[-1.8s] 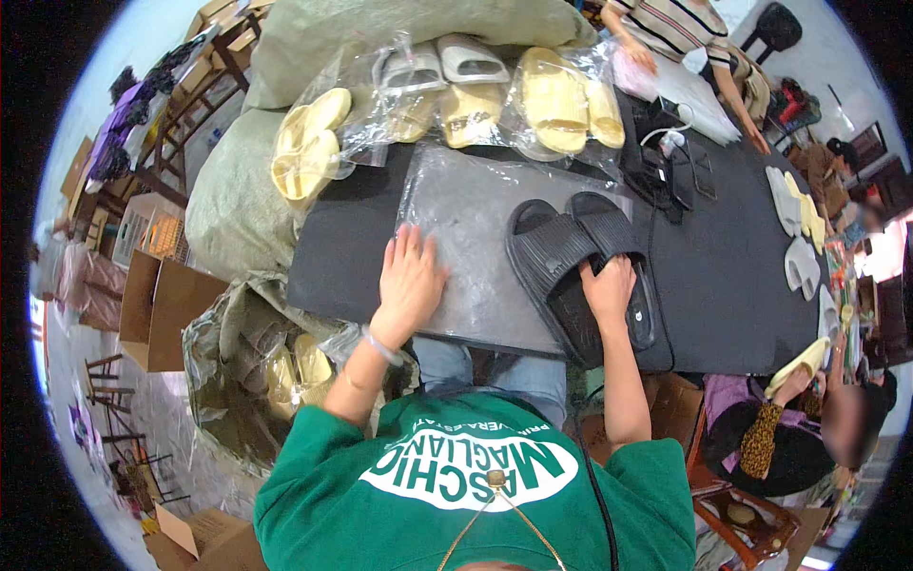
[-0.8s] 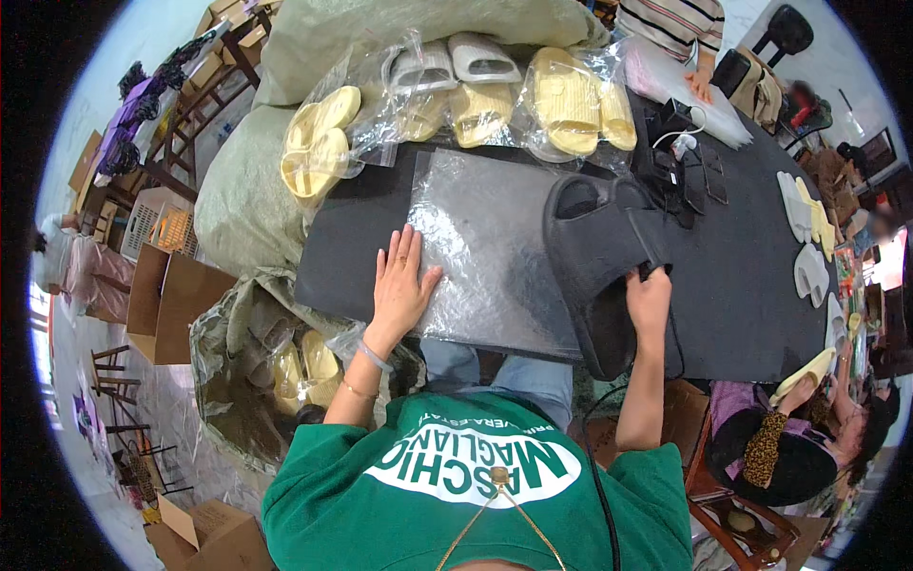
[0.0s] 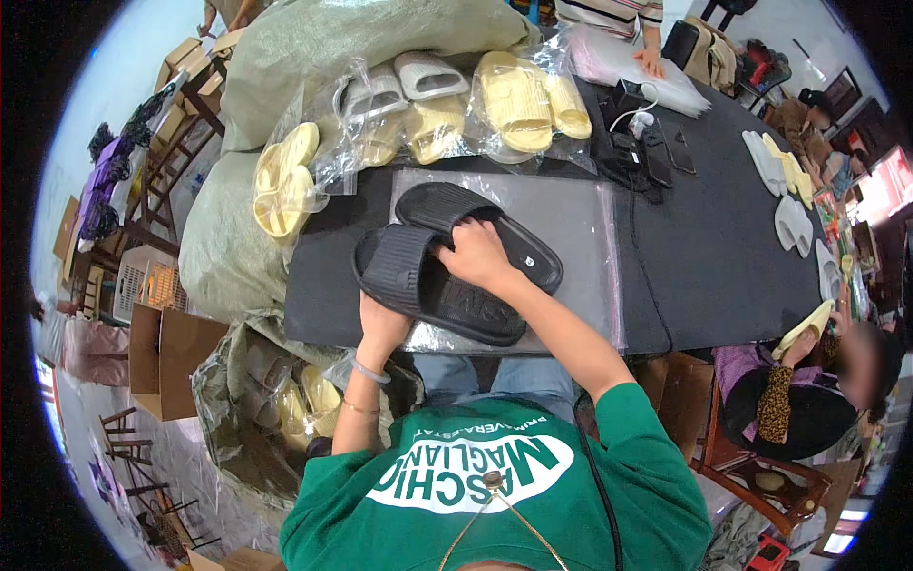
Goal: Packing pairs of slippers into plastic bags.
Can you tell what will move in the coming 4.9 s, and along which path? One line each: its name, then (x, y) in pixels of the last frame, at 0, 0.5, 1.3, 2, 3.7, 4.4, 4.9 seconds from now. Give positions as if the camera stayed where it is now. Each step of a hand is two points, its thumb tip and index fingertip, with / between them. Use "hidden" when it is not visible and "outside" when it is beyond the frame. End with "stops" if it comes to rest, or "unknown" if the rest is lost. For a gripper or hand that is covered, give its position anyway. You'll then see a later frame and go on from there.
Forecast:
pair of black slippers: (456, 264) (548, 237) (729, 257) stops
pair of white slippers: hidden hidden hidden (249, 389) (333, 279) (510, 261) (504, 255)
clear plastic bag: hidden hidden hidden (252, 392) (367, 273) (509, 263) (513, 264)
left hand: (414, 299)/(406, 269) (421, 284)/(403, 252) (419, 287)/(402, 255) (340, 342)/(324, 331) (226, 444)/(219, 408) (383, 299)/(364, 282) (381, 301)/(380, 313)
right hand: (435, 248)/(452, 241) (572, 216)/(581, 220) (715, 191)/(728, 177) (513, 230)/(505, 223) (568, 210)/(512, 211) (660, 261)/(651, 256) (639, 280)/(632, 281)

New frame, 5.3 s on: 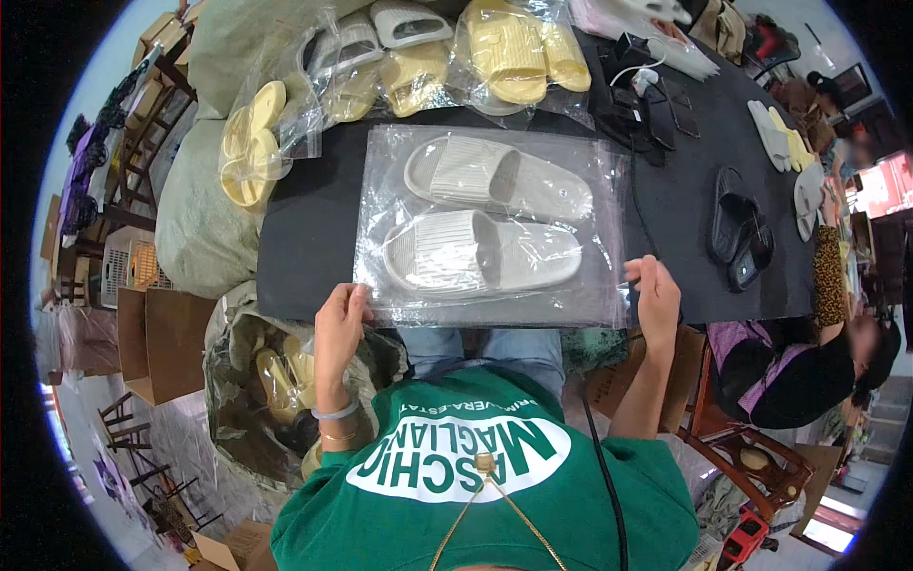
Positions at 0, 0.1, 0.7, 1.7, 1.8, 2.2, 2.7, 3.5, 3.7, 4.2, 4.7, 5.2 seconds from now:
pair of white slippers: (489, 214) (490, 214) (485, 216) (490, 206) (498, 205) (629, 218) (738, 170) (684, 250) (582, 214) (539, 242) stops
clear plastic bag: (494, 226) (491, 226) (483, 225) (473, 224) (476, 226) (477, 224) (471, 227) (471, 227) (471, 227) (440, 230) (458, 224) (462, 225)
left hand: (357, 284)/(362, 294) (360, 289)/(367, 299) (357, 294)/(366, 304) (376, 298)/(362, 282) (422, 278)/(398, 236) (448, 293)/(401, 236) (457, 290)/(423, 235) unknown
right hand: (638, 262)/(632, 266) (621, 272)/(612, 281) (591, 261)/(576, 249) (498, 212)/(498, 190) (512, 214)/(511, 194) (636, 233)/(633, 213) (734, 241)/(726, 213) (662, 263)/(663, 244) (607, 235)/(611, 226) (537, 236)/(555, 223) stops

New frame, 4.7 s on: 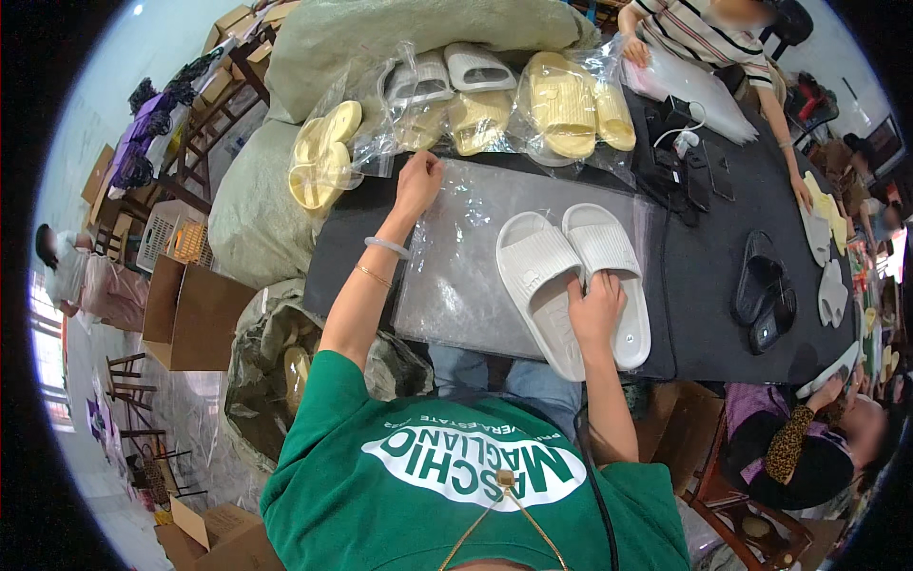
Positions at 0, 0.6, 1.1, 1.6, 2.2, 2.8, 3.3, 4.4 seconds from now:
pair of white slippers: (573, 285) (573, 287) (574, 288) (572, 288) (476, 235) (578, 242) (711, 298) (740, 295)
left hand: (443, 164)/(433, 167) (449, 151)/(440, 166) (438, 185)/(423, 169) (453, 296)/(446, 259) (437, 314)/(419, 282) (441, 306)/(427, 272) (463, 307)/(447, 270) (317, 379)/(298, 386)
right hand: (572, 281)/(587, 274) (572, 282)/(587, 275) (573, 283)/(587, 277) (573, 282)/(587, 277) (479, 238)/(483, 232) (597, 228)/(612, 229) (728, 287)/(739, 296) (569, 256)/(564, 244)

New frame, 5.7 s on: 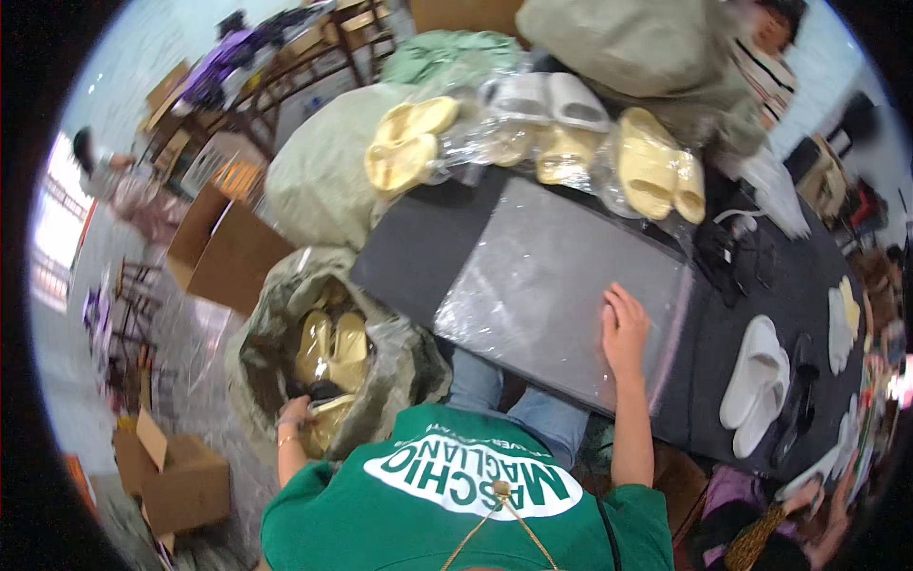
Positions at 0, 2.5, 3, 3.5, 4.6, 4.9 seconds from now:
pair of yellow slippers: (330, 424) (562, 253) stops
clear plastic bag: (330, 424) (581, 280) stops
green woven sack: (649, 50) (654, 32) (650, 29) (618, 14) (532, 39) (531, 52)
bagged pair of black slippers: hidden hidden hidden hidden (719, 138) (699, 139)
right hand: (611, 309)/(612, 294) (650, 31)/(665, 36) outside (642, 15)/(671, 15) (607, 59)/(607, 70) (722, 125)/(746, 139)

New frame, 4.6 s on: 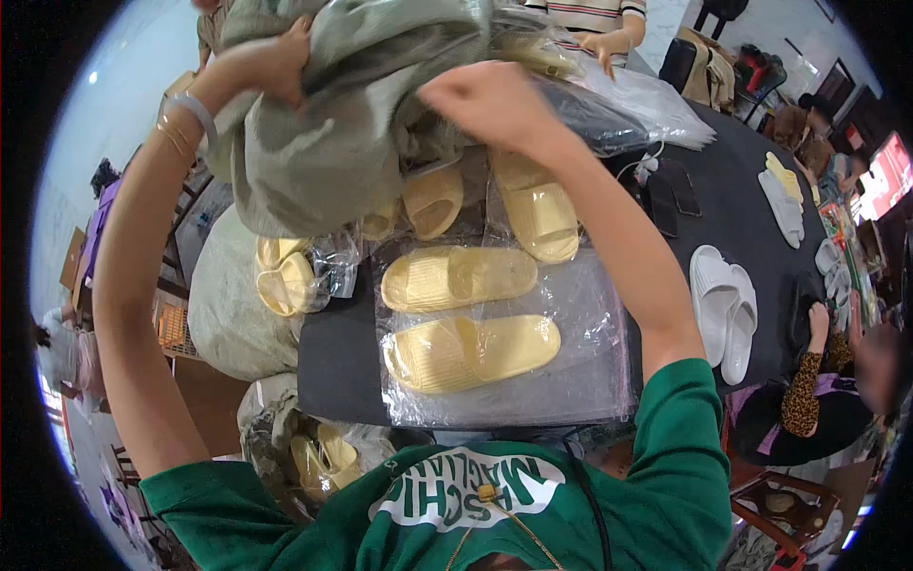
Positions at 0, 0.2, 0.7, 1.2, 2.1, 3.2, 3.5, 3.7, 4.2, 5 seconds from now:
pair of yellow slippers: (465, 317) (465, 317) (465, 317) (465, 317) (465, 317) (479, 316) (482, 315) (495, 319) (497, 321) (501, 333)
clear plastic bag: (499, 333) (499, 333) (499, 333) (499, 333) (499, 333) (504, 328) (512, 326) (522, 330) stops
green woven sack: (349, 114) (371, 105) (350, 75) (305, 103) (250, 205) stops
bagged pair of black slippers: (592, 121) (574, 117) (555, 113) (520, 113) (475, 118) (453, 127) stops
left hand: (303, 109)/(313, 17) (284, 99)/(302, 74) outside (158, 61)/(155, 56) (332, 147)/(315, 111) (478, 375)/(461, 323) (480, 387)/(447, 322) (458, 371)/(435, 322) (453, 353)/(442, 317) (475, 372)/(451, 327)
right hand: (436, 95)/(444, 102) (595, 92)/(626, 90) (460, 141)/(499, 91) (450, 157)/(457, 102) (518, 110)/(582, 98) (596, 348)/(618, 325) (607, 318)/(615, 306) (619, 349)/(614, 335) (593, 310)/(600, 291) (593, 313)/(601, 307)

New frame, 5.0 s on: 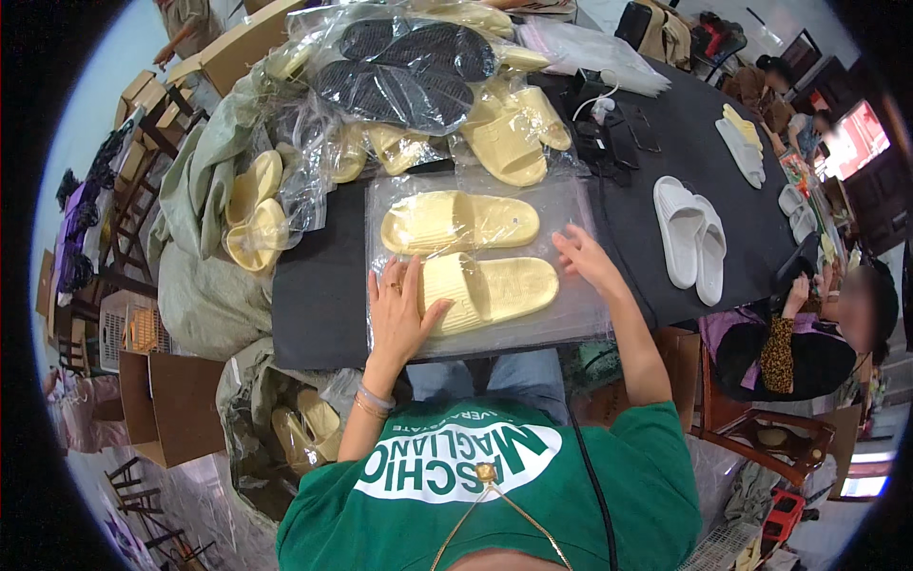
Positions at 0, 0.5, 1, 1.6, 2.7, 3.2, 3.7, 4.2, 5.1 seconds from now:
pair of yellow slippers: (468, 258) (469, 262) (466, 260) (554, 251) (556, 265) (488, 268) (503, 260) stops
left hand: (446, 302)/(417, 258) (440, 316)/(406, 275) unknown
right hand: (556, 234)/(562, 233) (583, 220)/(569, 224) (488, 280)/(473, 242) (560, 242)/(552, 233) (556, 256)/(559, 243) (491, 256)/(505, 250) (506, 251)/(516, 245) (506, 251)/(517, 240) (531, 252)/(527, 239)

